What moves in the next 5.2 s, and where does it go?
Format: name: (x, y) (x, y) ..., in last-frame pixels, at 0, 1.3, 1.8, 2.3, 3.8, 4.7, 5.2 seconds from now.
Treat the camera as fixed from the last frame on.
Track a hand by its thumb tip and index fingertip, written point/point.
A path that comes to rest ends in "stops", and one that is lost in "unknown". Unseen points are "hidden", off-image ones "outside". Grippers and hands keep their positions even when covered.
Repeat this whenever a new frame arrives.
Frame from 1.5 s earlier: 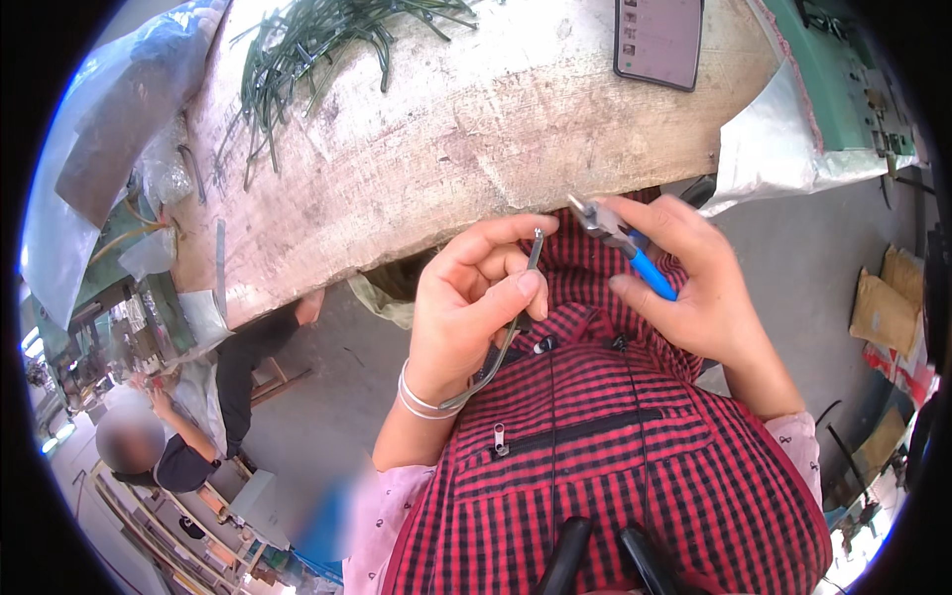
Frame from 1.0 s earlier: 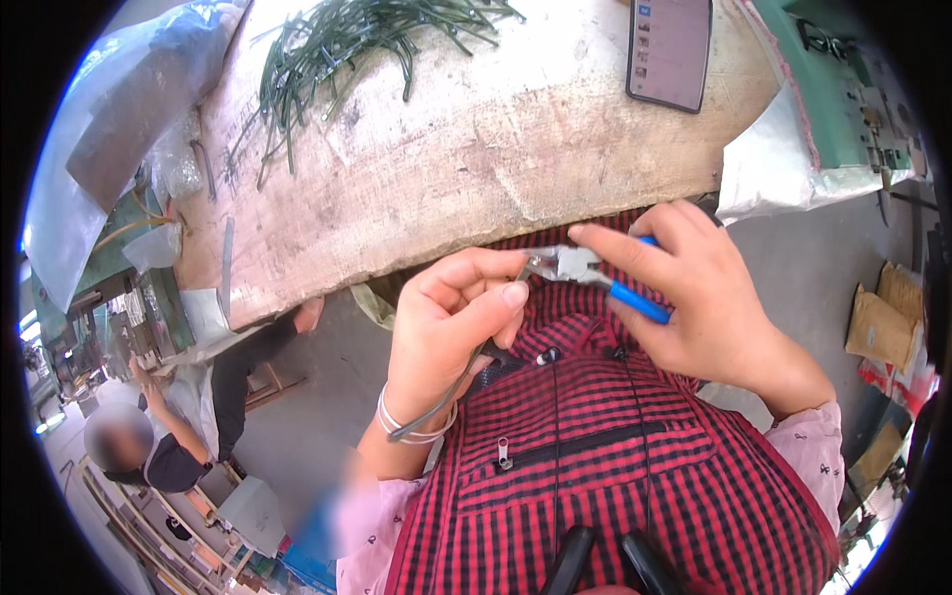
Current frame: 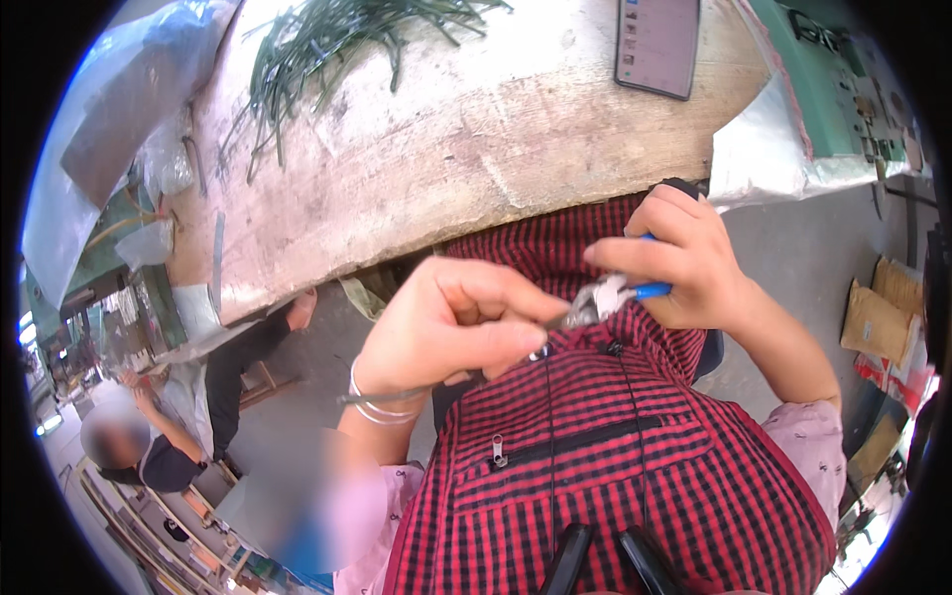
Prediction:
blue-handled cutting pliers: (619, 293) (582, 251) (560, 248) (572, 266) (601, 236) (624, 296) (645, 294)
bunch of green eyeglass temple arms: hidden hidden hidden hidden (463, 318) (451, 360) (476, 365)
left hand: (537, 337)/(553, 303) (168, 162)/(156, 134) unknown
right hand: (631, 271)/(596, 249) (576, 291)/(558, 249) (569, 284)/(548, 237) (575, 301)/(558, 250) (638, 257)/(592, 191) (660, 284)/(601, 260) (648, 302)/(605, 263)

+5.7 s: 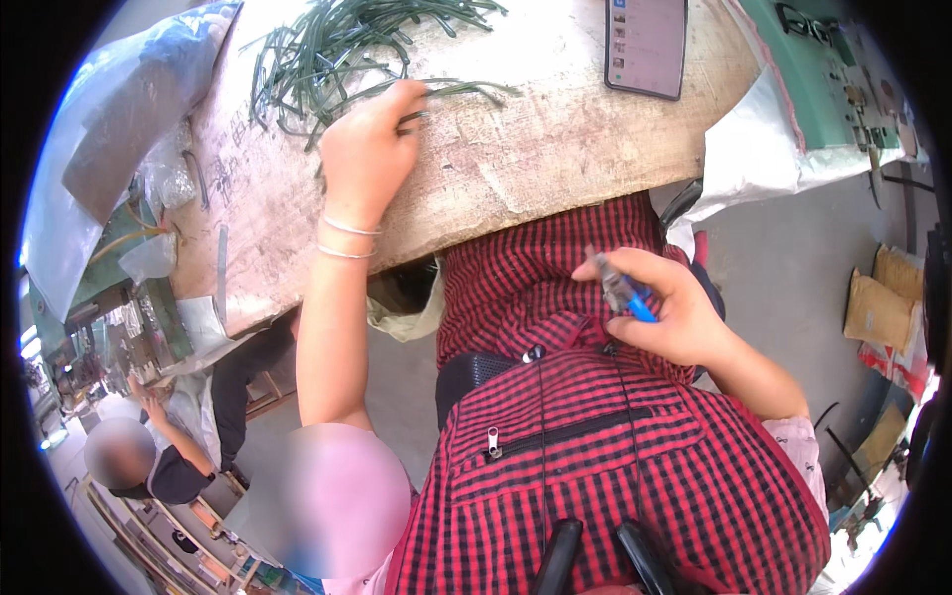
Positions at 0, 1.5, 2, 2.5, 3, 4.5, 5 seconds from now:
blue-handled cutting pliers: (623, 293) (593, 288) (654, 259) (619, 275) (591, 264) (632, 280) (609, 250)
bunch of green eyeglass temple arms: (399, 128) (442, 344) (404, 316) (347, 169) (476, 326) (350, 130) (464, 298)
green eyeglass temple arm: hidden (465, 85) (465, 85) (465, 85) (465, 85) (490, 78) (540, 139)
left hand: (407, 113)/(416, 92) (511, 349)/(531, 331) (430, 274)/(441, 247) (413, 125)/(396, 112) (523, 291)/(527, 256) (433, 104)/(446, 84) (515, 251)/(509, 198)
right hand: (619, 326)/(583, 270) (640, 253)/(573, 259) (655, 273)/(623, 226) (620, 340)/(591, 263) (625, 280)/(578, 224) (624, 328)/(593, 265) (604, 299)/(581, 252)

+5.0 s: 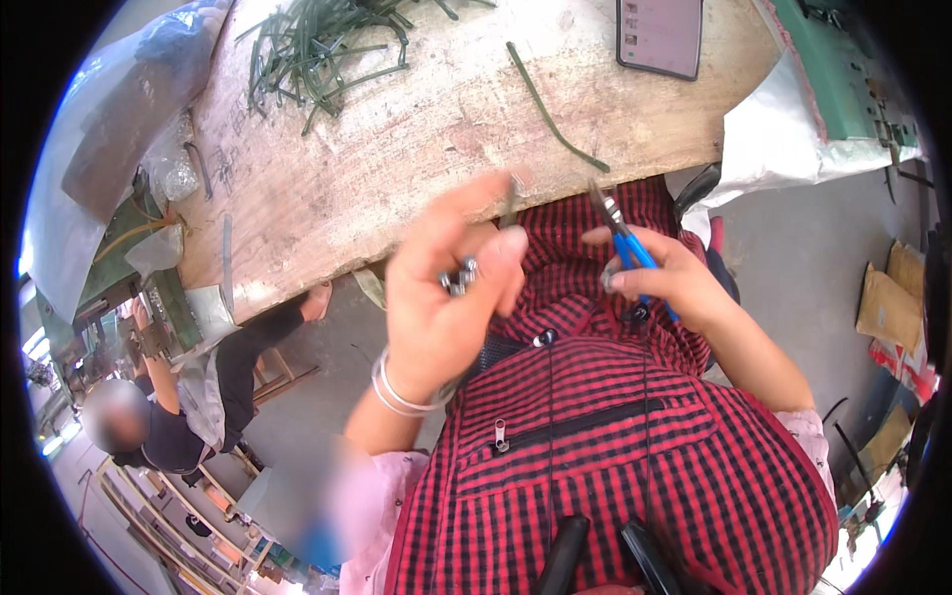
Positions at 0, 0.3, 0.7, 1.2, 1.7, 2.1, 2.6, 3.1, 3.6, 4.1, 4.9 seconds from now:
blue-handled cutting pliers: (622, 235) (601, 248) (605, 275) (620, 292) (623, 283) (682, 251) (638, 214) (571, 247) (597, 290) (597, 300) (699, 225)
bunch of green eyeglass temple arms: (464, 290) (454, 307) (438, 314) (458, 325) (472, 316) (482, 117) (411, 293) (417, 316) (449, 346) (463, 343) (410, 282)
green eyeglass temple arm: (546, 116) (546, 116) (546, 116) (546, 116) (546, 116) (546, 116) (456, 260) (443, 354) (448, 386) (452, 392) hidden
left hand: (518, 241)/(512, 183) (515, 276)/(525, 228) (510, 320)/(528, 290) (528, 350)/(549, 315) (541, 334)/(559, 313) (519, 112)/(491, 97) (452, 249)/(457, 204) (469, 291)/(488, 251) (515, 358)/(531, 327) (535, 363)/(548, 334) (449, 247)/(454, 224)
right hand: (615, 287)/(593, 236) (633, 276)/(594, 202) (658, 262)/(601, 242) (676, 265)/(614, 255) (667, 256)/(614, 247) (665, 281)/(660, 217) (654, 247)/(630, 173) (636, 252)/(557, 208) (652, 254)/(578, 252) (648, 256)/(569, 253) (662, 256)/(652, 194)

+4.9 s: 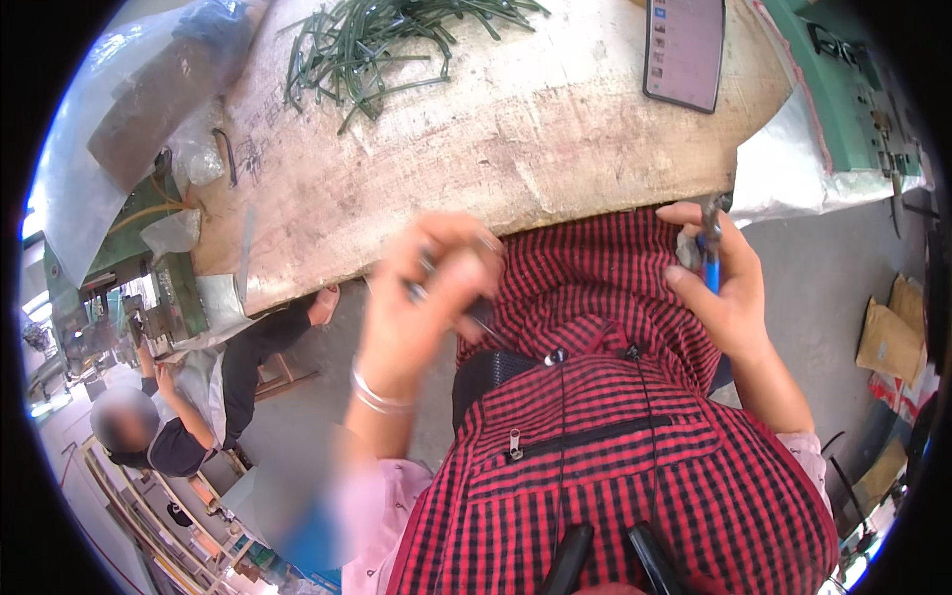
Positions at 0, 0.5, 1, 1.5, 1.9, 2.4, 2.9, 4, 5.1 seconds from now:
blue-handled cutting pliers: (711, 247) (649, 290) (624, 256) (640, 299) (643, 297) (761, 297) (823, 453) (623, 306) (632, 297)
bunch of green eyeglass temple arms: (437, 286) (444, 89) (493, 297) (497, 316) (503, 316) (311, 143) (285, 164) (484, 330) (501, 78)
left hand: (479, 254)/(483, 233) (488, 31)/(477, 8) (541, 280)/(554, 246) (551, 336)/(573, 320) (559, 339)/(573, 327) (397, 70)/(393, 55) (350, 98)/(338, 63) (543, 368)/(561, 334) (504, 73)/(520, 58)
right hand: (676, 276)/(669, 217) (640, 342)/(610, 277) (652, 272)/(622, 205) (697, 267)/(642, 251) (694, 269)/(649, 255) (764, 425)/(662, 373) (774, 513)/(699, 557) (658, 276)/(609, 256) (616, 372)/(598, 283)

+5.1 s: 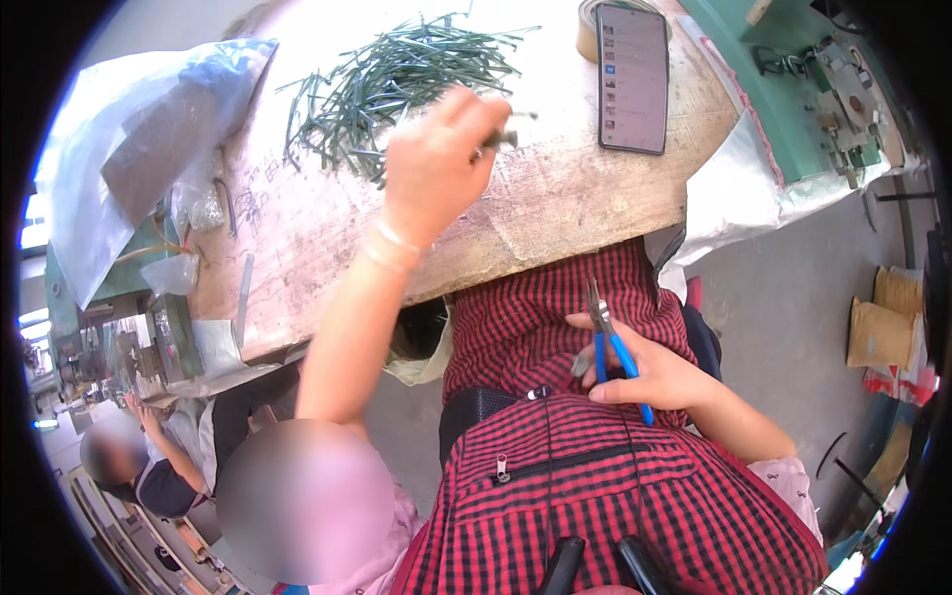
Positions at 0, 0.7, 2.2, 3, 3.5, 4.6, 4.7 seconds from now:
blue-handled cutting pliers: (604, 330) (555, 297) (590, 340) (589, 340) (597, 330) (614, 293) (620, 290)
bunch of green eyeglass temple arms: (483, 140) (429, 337) (457, 369) (281, 77) (333, 135) (470, 306) (474, 304)
pile of green eyeglass temple arms: (394, 83) (394, 83) (394, 83) (411, 87) (434, 94) (445, 89) (445, 89)
left hand: (486, 135)/(499, 122) (476, 326)/(484, 290) (507, 392)/(528, 363) (288, 73)/(284, 69) (345, 124)/(334, 128) (497, 299)/(508, 264) (511, 295)/(520, 260)
right hand: (593, 398)/(573, 321) (602, 309)/(548, 259) (614, 310)/(568, 300) (612, 350)/(577, 311) (606, 343)/(578, 308) (624, 333)/(606, 275) (629, 324)/(609, 264)

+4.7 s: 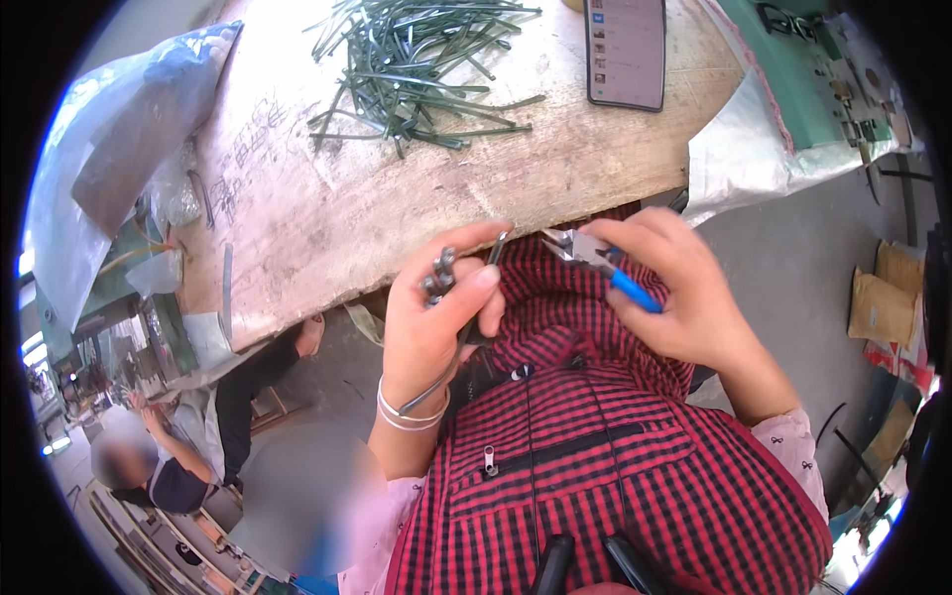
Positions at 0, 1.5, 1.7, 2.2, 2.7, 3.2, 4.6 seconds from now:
blue-handled cutting pliers: (607, 262) (657, 252) (611, 279) (602, 265) (598, 273) (616, 275) (731, 299)
bunch of green eyeglass temple arms: (443, 286) (386, 234) (380, 189) (413, 78) (443, 216) (473, 340) (606, 374)
left hand: (481, 274)/(492, 234) (431, 219)/(428, 194) (491, 148)/(482, 135) (473, 91)/(429, 38) (474, 303)/(475, 254) (530, 333)/(541, 283) (678, 394)/(681, 348)
right hand: (618, 298)/(592, 234) (644, 287)/(631, 221) (624, 308)/(600, 252) (610, 314)/(578, 255) (588, 288)/(548, 219) (662, 278)/(611, 241) (747, 267)/(732, 267)

